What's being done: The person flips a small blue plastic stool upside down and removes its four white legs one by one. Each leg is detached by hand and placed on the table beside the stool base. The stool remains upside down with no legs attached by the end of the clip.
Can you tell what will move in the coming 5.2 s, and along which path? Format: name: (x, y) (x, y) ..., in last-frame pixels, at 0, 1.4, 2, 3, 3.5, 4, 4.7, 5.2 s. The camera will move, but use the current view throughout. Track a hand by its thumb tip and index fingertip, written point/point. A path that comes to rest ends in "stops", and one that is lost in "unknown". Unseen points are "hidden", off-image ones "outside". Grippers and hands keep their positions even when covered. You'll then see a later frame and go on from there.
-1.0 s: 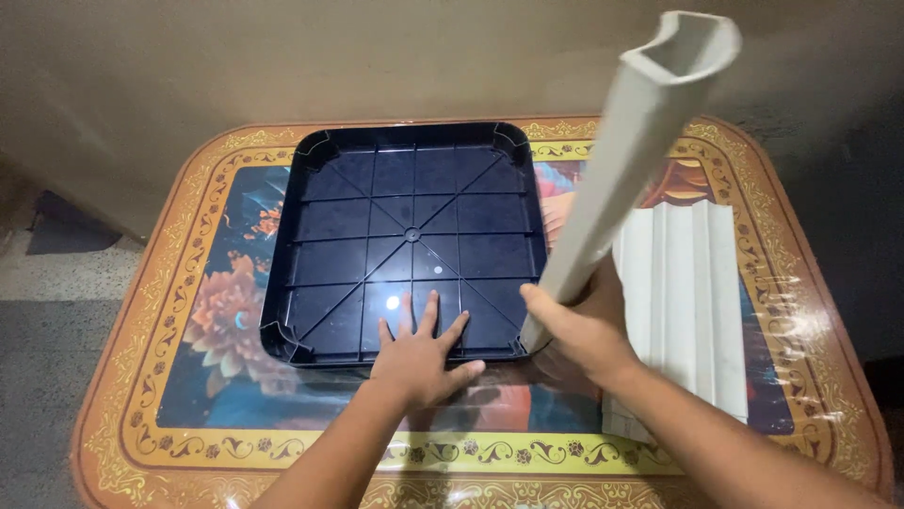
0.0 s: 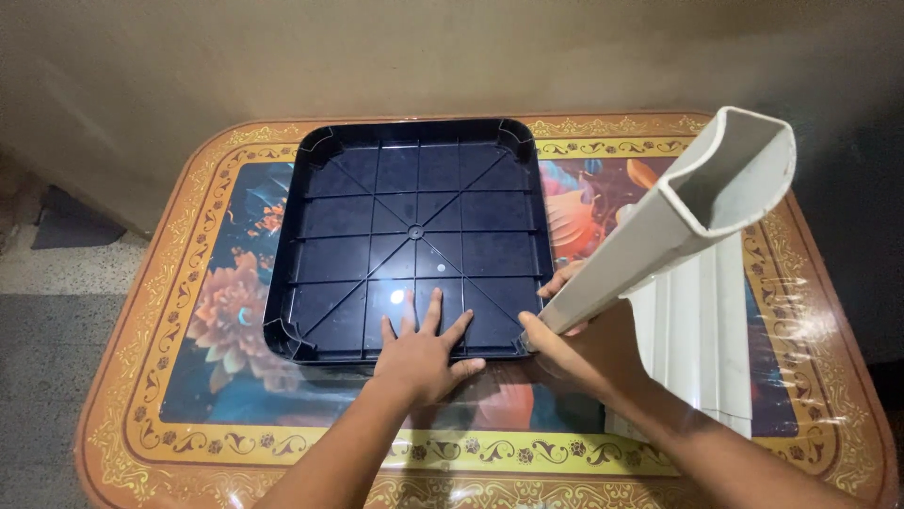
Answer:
white plastic stool leg: (650, 240) (643, 252) (597, 227) (614, 226) (625, 224) (620, 236) (610, 252) (609, 241)
left hand: (486, 366)/(469, 311) (516, 368)/(509, 333) (516, 368)/(508, 331) (629, 292)/(625, 262) (503, 372)/(499, 305) (504, 370)/(498, 304) (506, 375)/(497, 306) (633, 319)/(640, 235)
right hand: (526, 317)/(554, 288) (539, 301)/(567, 268) (538, 282)/(572, 229) (583, 238)/(631, 169) (583, 241)/(623, 166) (591, 255)/(642, 180) (580, 262)/(634, 183) (568, 259)/(612, 195)

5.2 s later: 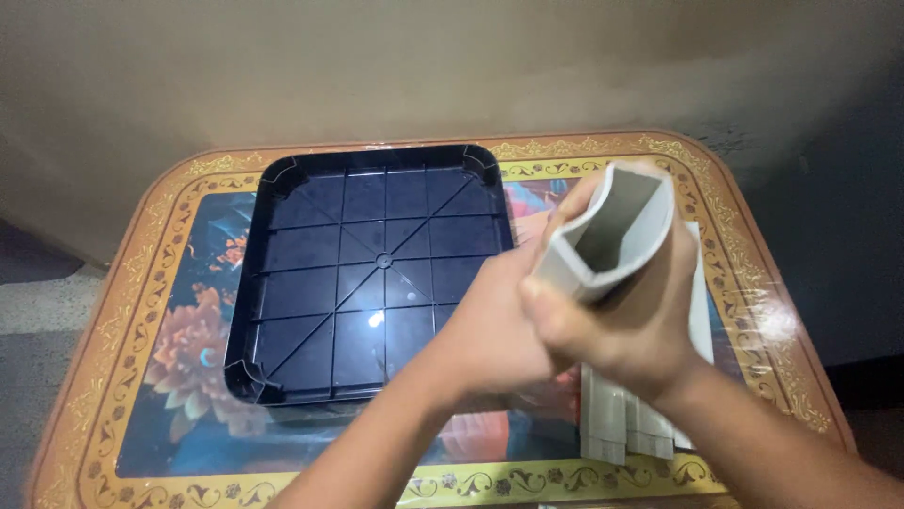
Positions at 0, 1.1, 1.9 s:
left hand: (595, 344)/(600, 255) (586, 349)/(598, 278) (547, 343)/(567, 273)
right hand: (525, 290)/(567, 222) (490, 266)/(525, 233) (603, 267)/(598, 73)

